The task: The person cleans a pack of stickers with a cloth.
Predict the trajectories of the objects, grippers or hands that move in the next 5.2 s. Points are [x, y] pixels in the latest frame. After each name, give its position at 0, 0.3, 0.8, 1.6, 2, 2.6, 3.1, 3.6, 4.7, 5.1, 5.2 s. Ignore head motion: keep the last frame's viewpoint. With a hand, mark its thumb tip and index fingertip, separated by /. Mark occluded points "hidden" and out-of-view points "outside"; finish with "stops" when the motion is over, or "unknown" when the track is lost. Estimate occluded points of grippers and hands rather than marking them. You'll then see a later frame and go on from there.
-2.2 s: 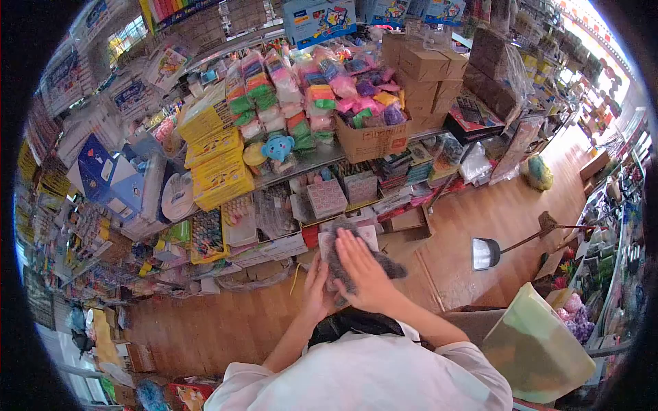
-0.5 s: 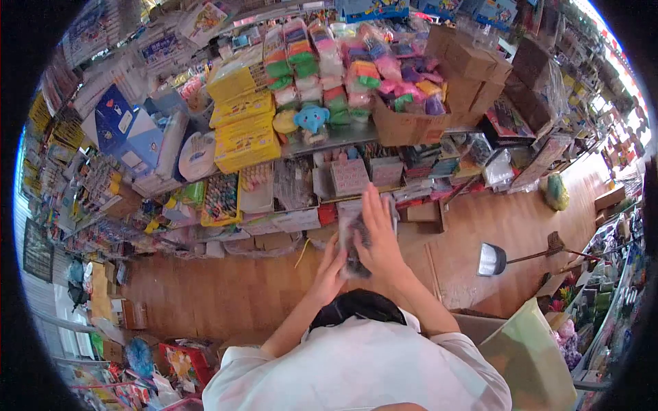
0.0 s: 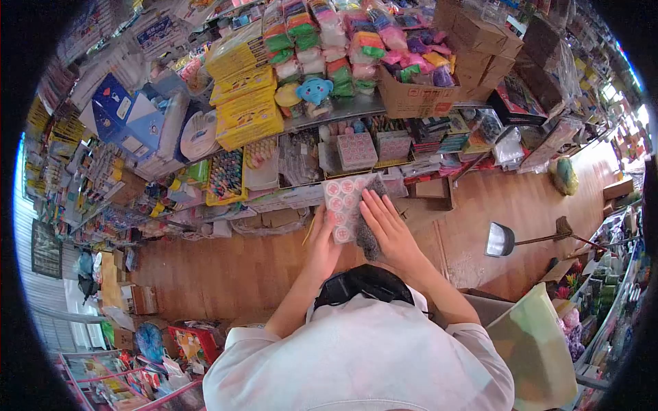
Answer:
square pack of round pink and blue stickers: [352, 209] [350, 205] [348, 215] [348, 224] [355, 223] [350, 218] [358, 216] [350, 219] [324, 228] stops
gray cloth: [370, 224] [376, 221] [384, 224] [348, 208] [361, 208] [339, 214] [334, 221] [329, 228] [334, 228] [322, 228] [342, 215]
left hand: [328, 214]/[333, 198] [338, 216]/[333, 202] [327, 215]/[331, 196] [331, 218]/[340, 206] [323, 207]/[349, 201] [317, 209]/[336, 198] [315, 214]/[332, 201] [309, 219]/[327, 206] [294, 223]/[312, 211] [294, 219]/[312, 208] [298, 217]/[317, 207]
right hand: [372, 237]/[364, 203] [372, 234]/[370, 199] [377, 216]/[380, 197] [335, 205]/[337, 166] [354, 207]/[355, 167] [352, 236]/[351, 185] [342, 248]/[331, 211] [339, 252]/[324, 218] [340, 253]/[324, 219] [337, 257]/[318, 224] [343, 241]/[328, 207]

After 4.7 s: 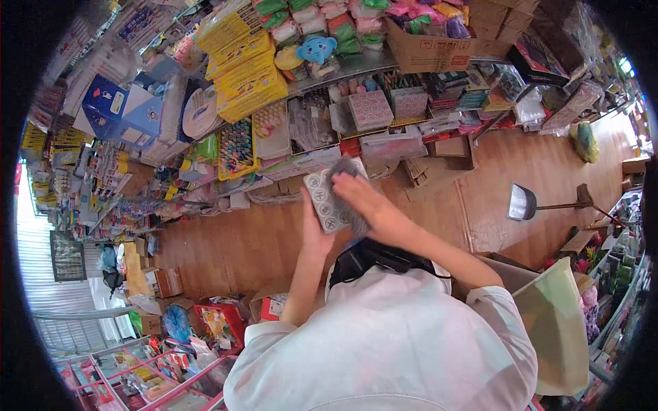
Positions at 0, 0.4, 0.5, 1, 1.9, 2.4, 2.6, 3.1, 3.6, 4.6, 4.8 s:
square pack of round pink and blue stickers: [337, 195] [341, 189] [340, 193] [353, 192] [364, 206] [344, 209] [363, 225] [346, 222] [336, 245] [318, 237] [314, 236]
gray cloth: [347, 195] [335, 196] [355, 181] [376, 198] [401, 198] [438, 182] [425, 188] [403, 200] [374, 209] [364, 204] [365, 216]
left hand: [304, 193]/[324, 178] [304, 188]/[323, 174] [309, 186]/[329, 173] [316, 178]/[341, 164] [331, 190]/[356, 178] [306, 195]/[333, 187] [322, 196]/[353, 192] [307, 190]/[336, 186] [290, 205]/[326, 203] [275, 209]/[307, 197] [272, 209]/[301, 198]
right hand: [356, 222]/[335, 187] [353, 227]/[329, 193] [359, 209]/[339, 172] [381, 216]/[360, 186] [418, 186]/[417, 171] [456, 163]/[437, 161] [444, 172]/[423, 166] [424, 187]/[406, 178] [385, 209]/[378, 191] [404, 198]/[395, 200] [401, 209]/[393, 211]

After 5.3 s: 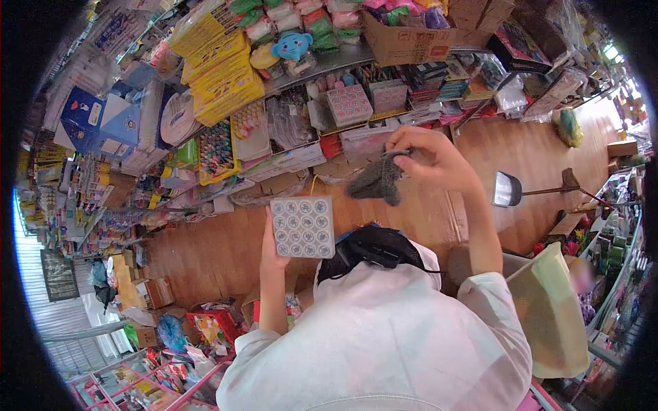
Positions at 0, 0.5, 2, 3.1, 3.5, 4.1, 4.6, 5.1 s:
square pack of round pink and blue stickers: [303, 227] [341, 208] [333, 206] [316, 179] [323, 194] [335, 198] [344, 198] [333, 186]
gray cloth: [378, 180] [394, 184] [322, 182] [321, 197] [356, 161] [322, 186] [332, 184] [323, 200]
left hand: [266, 209]/[291, 200] [284, 172]/[342, 159] [304, 201]/[321, 184] [275, 184]/[306, 166] [290, 193]/[297, 156] [288, 194]/[306, 170] [306, 202]/[320, 181] [301, 192]/[318, 171]
right hand: [399, 158]/[395, 151] [379, 165]/[369, 157] [346, 221]/[318, 199] [344, 220]/[307, 206] [352, 198]/[349, 177] [330, 218]/[300, 188] stops

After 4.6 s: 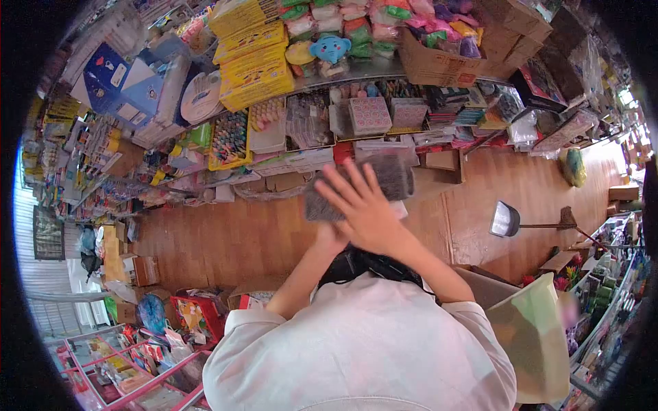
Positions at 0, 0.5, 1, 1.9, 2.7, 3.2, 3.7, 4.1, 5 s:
square pack of round pink and blue stickers: [362, 203] [354, 191] [360, 200] [364, 212] [361, 207] [347, 182] [348, 179] [345, 183] [332, 133]
gray cloth: [358, 188] [347, 202] [361, 186] [384, 196] [360, 206] [341, 201] [364, 173] [341, 198] [441, 218]
left hand: [325, 201]/[341, 184] [323, 191]/[339, 173] [315, 178]/[351, 167] [328, 186]/[364, 180] [323, 184]/[359, 178] [305, 179]/[336, 162] [305, 167]/[338, 150] [301, 184]/[331, 169] [334, 125]/[332, 125]
right hand: [342, 226]/[325, 185] [346, 223]/[327, 188] [403, 161]/[395, 149] [415, 172]/[412, 162] [366, 239]/[355, 200] [349, 233]/[334, 203] [357, 208]/[346, 178] [347, 235]/[328, 203] [447, 227]/[443, 207]

